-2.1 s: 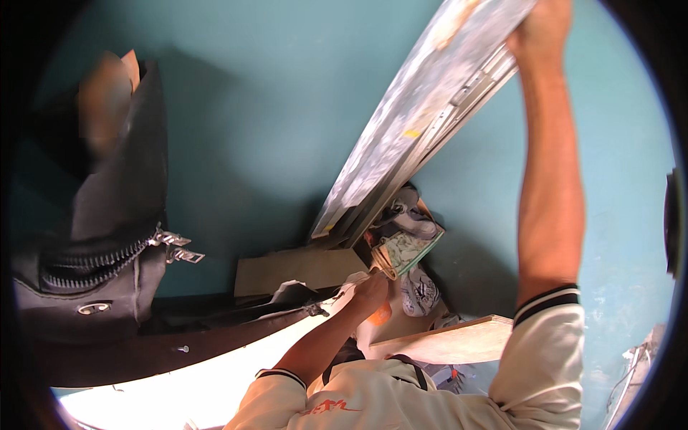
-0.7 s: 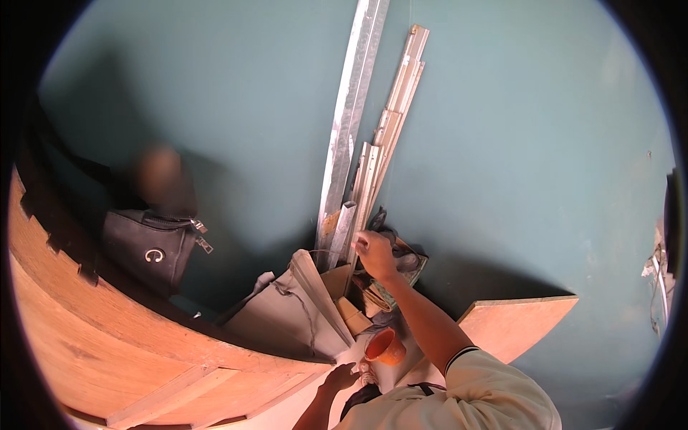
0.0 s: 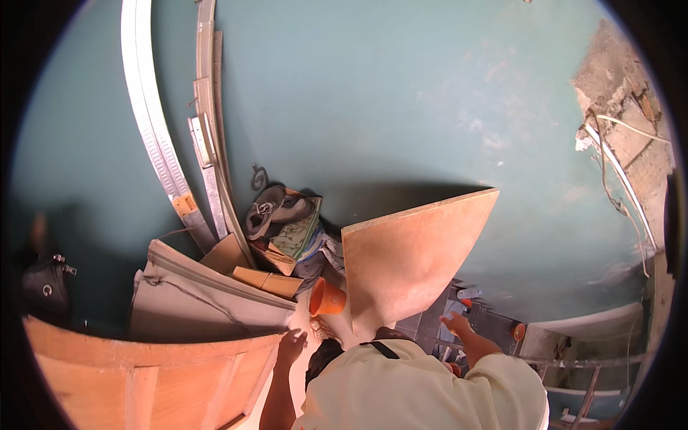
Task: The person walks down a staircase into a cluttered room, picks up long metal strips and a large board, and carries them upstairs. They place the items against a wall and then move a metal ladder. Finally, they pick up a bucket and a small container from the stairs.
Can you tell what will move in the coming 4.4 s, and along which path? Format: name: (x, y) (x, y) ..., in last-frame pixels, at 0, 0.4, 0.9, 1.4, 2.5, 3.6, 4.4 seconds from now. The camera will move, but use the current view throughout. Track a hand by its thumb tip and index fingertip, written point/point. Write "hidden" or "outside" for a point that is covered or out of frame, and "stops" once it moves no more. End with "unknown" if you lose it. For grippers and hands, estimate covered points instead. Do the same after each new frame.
large plywood board: (409, 261) (413, 271) (427, 284) (424, 297) outside outside outside
left hand: (307, 334)/(302, 333) (344, 244)/(330, 238) (347, 255)/(344, 268) (368, 301)/(357, 298) outside unknown
right hand: (439, 322)/(454, 313) (432, 312)/(432, 304) (498, 234)/(495, 227) (505, 246)/(488, 240) (313, 400)/(296, 385) unknown

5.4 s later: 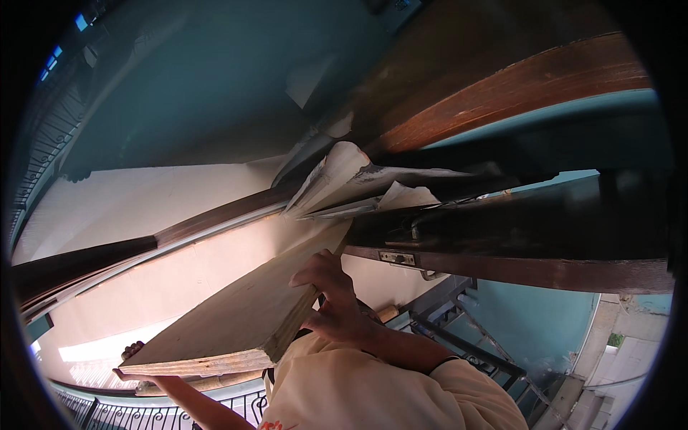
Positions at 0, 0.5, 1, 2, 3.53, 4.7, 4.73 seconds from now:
large plywood board: (242, 312) (207, 333) (194, 325) (177, 316) (167, 299) (292, 234) (295, 233)
grey corrugated sheet: (360, 185) (360, 185) (360, 185) (359, 234) (357, 240) (384, 244) (386, 244)
left hand: (114, 368)/(128, 356) (106, 401)/(113, 387) (158, 393)/(128, 375) (98, 391)/(97, 382) (122, 350)/(110, 344) (381, 196)/(345, 177) (385, 196)/(349, 176)
right hand: (287, 319)/(295, 283) (245, 342)/(247, 304) (213, 331)/(207, 297) (358, 265)/(368, 257) (362, 276)/(372, 271) (334, 321)/(354, 302) (334, 320)/(354, 303)

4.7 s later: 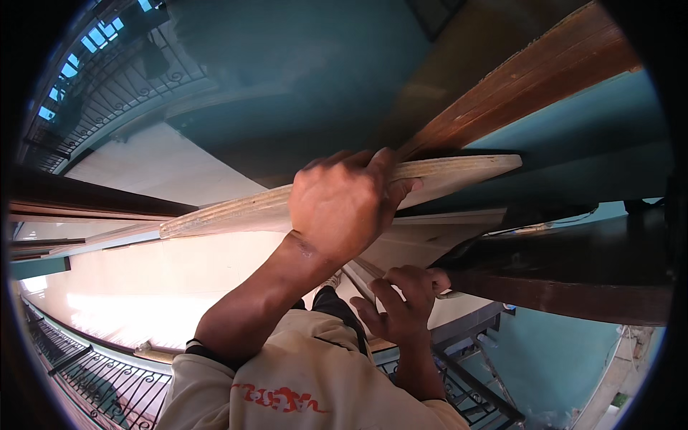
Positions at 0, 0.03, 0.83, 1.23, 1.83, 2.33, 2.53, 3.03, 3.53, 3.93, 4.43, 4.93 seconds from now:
large plywood board: (333, 204) (336, 204) (385, 198) (411, 192) (367, 199) (418, 195) (429, 192) (443, 186) (454, 192) (458, 203) (477, 199) (477, 199)
grey corrugated sheet: (414, 245) (415, 245) (423, 231) (433, 226) (378, 228) (401, 227) (413, 221) (424, 226) (431, 226) (430, 232) (382, 210) (403, 200)
left hand: (414, 186)/(386, 165) (418, 186)/(390, 164) (458, 176)/(429, 154) (457, 181)/(441, 162) (238, 195)/(246, 180) (328, 194)/(337, 177) (345, 197)/(366, 174) (363, 182)/(389, 181) (402, 183)/(420, 190) (416, 194)/(434, 200) (432, 161)/(442, 186) (282, 177)/(311, 187)
right hand: (352, 300)/(375, 287) (352, 300)/(375, 287) (353, 276)/(372, 258) (359, 266)/(381, 243) (364, 242)/(386, 214) (361, 247)/(386, 219) (363, 241)/(388, 215) (355, 237)/(381, 222) (353, 234)/(380, 225) (349, 233)/(378, 221) (358, 232)/(383, 212) (356, 211)/(377, 181)

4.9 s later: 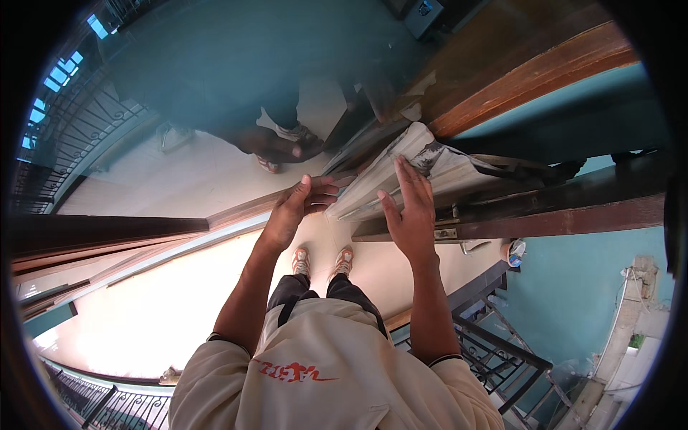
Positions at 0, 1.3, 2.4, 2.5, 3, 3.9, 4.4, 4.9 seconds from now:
left hand: (305, 174)/(330, 180) (330, 289)/(327, 281) (472, 281)/(463, 272) (481, 274)/(472, 265) (512, 263)/(504, 255) (545, 276)/(539, 273) (547, 280)/(541, 276) (538, 295)/(536, 293)
right hand: (383, 194)/(399, 163) (386, 320)/(374, 319) (470, 328)/(475, 325) (470, 325)/(472, 325) (508, 311)/(499, 309) (522, 325)/(519, 327) (532, 321)/(529, 323) (523, 331)/(523, 333)

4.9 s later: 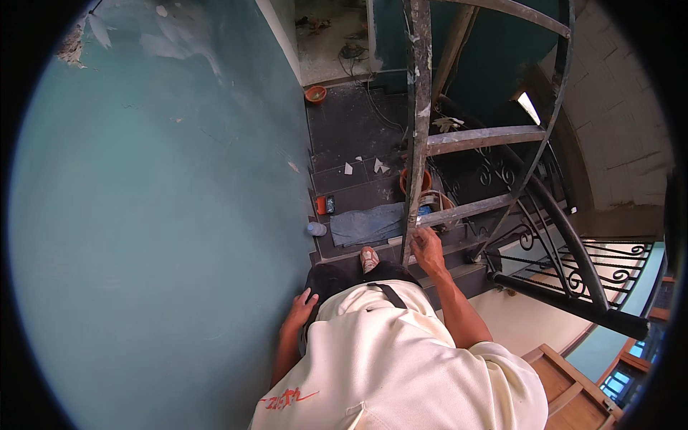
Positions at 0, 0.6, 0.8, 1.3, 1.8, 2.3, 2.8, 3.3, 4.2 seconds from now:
paint-spattered metal ladder: (484, 135) (484, 135) (484, 135) (484, 135) (498, 16) (502, 9) (517, 71) (554, 117) (587, 265)
left hand: (318, 298)/(308, 290) (319, 280)/(314, 273) (315, 264)/(313, 254) (368, 55)/(373, 53) outside outside outside (568, 32)/(586, 64) (647, 185)/(647, 187)
right hand: (414, 244)/(413, 235) (425, 252)/(429, 244) (415, 268)/(419, 264) (429, 248)/(431, 244) (458, 192)/(453, 193) (458, 149)/(450, 146) (401, 111)/(459, 106) (459, 124)/(516, 129) (524, 188)/(533, 243)

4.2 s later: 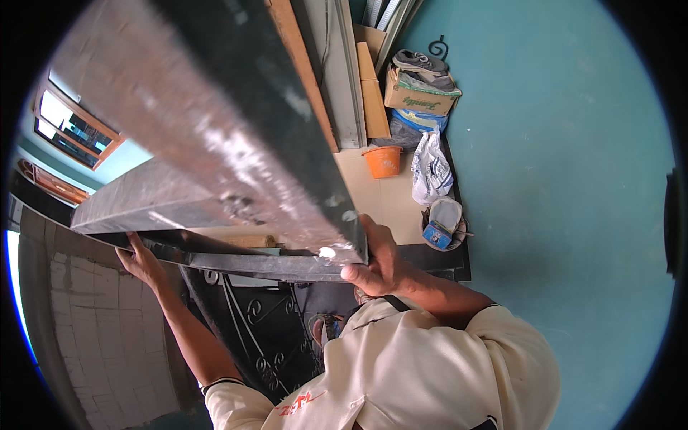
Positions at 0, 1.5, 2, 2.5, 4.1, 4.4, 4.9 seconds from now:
paint-spattered metal ladder: (215, 204) (304, 129) (285, 8) hidden (338, 160) stops

